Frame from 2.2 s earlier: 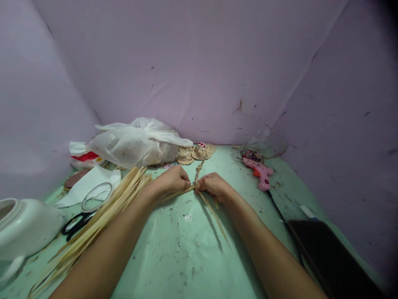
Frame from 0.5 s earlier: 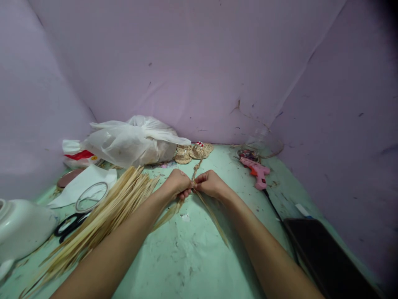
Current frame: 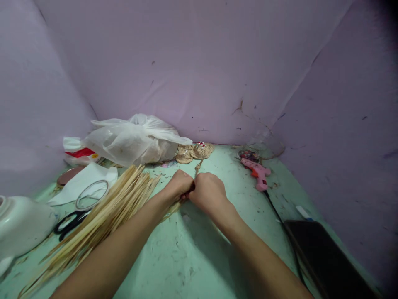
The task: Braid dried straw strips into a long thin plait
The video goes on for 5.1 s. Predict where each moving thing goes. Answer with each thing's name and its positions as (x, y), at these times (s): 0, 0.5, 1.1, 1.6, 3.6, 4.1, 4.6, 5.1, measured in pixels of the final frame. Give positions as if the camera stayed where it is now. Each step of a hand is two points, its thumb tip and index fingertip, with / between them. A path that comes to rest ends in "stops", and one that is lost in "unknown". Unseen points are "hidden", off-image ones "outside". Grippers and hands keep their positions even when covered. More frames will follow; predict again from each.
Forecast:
straw plait with loose ends: (197, 174) (196, 175) (195, 183) (195, 180) stops
right hand: (191, 192)/(195, 186) (190, 195)/(188, 197) (202, 176)/(203, 181) (196, 187)/(195, 188) (193, 182)/(191, 183) (193, 185)/(190, 185) (194, 186)/(190, 184) (194, 186)/(193, 186)

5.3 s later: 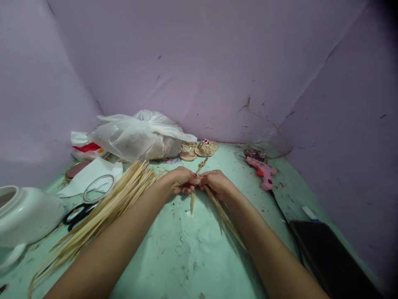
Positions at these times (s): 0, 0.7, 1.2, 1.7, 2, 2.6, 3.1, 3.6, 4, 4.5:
left hand: (198, 184)/(199, 182) (200, 183)/(190, 183) (195, 186)/(195, 186) (192, 184)/(190, 180) (196, 181)/(190, 181) (192, 186)/(193, 188) (203, 199)/(203, 195) (198, 185)/(199, 188) (194, 185)/(193, 187) (194, 190)/(192, 189)
right hand: (198, 182)/(197, 184) (197, 180)/(198, 187) (201, 184)/(203, 187) (190, 198)/(189, 195) (209, 173)/(208, 177) (197, 185)/(196, 190) (201, 185)/(199, 184) (196, 183)/(196, 186) (202, 186)/(200, 189) (189, 207)/(187, 206)

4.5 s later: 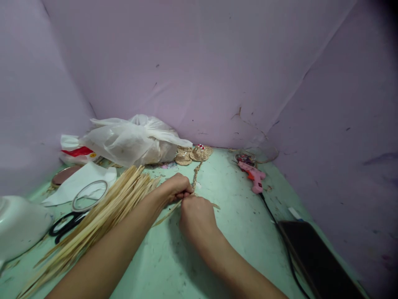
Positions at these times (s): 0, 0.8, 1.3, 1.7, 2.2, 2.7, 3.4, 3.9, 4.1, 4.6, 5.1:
left hand: (191, 194)/(189, 194) (187, 194)/(186, 196) (200, 202)/(199, 198) (198, 189)/(197, 194) (190, 193)/(189, 194) unknown
right hand: (186, 212)/(184, 211) (193, 192)/(195, 194) (196, 192)/(198, 193) (192, 191)/(195, 194) (200, 197)/(196, 194) (192, 201)/(191, 203) (192, 193)/(192, 195) (195, 196)/(195, 197) (199, 195)/(201, 195) (195, 196)/(195, 196) (198, 197)/(195, 198)

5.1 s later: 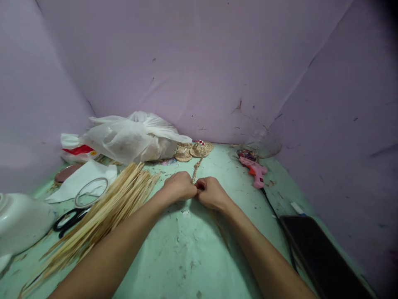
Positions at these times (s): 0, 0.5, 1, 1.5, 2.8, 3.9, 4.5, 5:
left hand: (192, 192)/(188, 194) (176, 175)/(178, 176) (190, 192)/(187, 194) (190, 191)/(191, 189) (152, 179)/(152, 179) (180, 194)/(182, 192) (186, 191)/(188, 194) (184, 190)/(189, 190)
right hand: (197, 193)/(194, 194) (193, 192)/(195, 195) (198, 194)/(195, 193) (190, 203)/(188, 201) (193, 194)/(193, 198) (194, 193)/(195, 197) (196, 193)/(195, 195) (195, 192)/(194, 193)

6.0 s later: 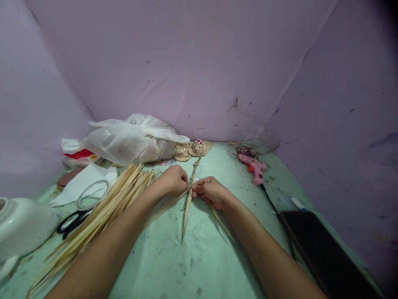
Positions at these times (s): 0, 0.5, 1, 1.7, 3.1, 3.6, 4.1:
single dried straw strip: (165, 209) hidden hidden (206, 247) (223, 223) (222, 223) hidden

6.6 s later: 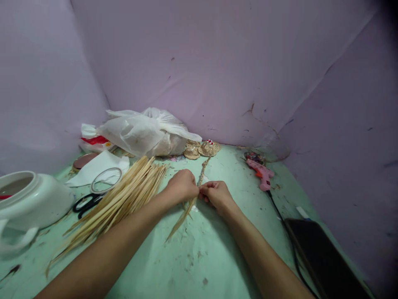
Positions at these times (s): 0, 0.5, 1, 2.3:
right hand: (200, 191)/(199, 194) (202, 191)/(200, 189) (206, 192)/(204, 191) (198, 205)/(196, 202)

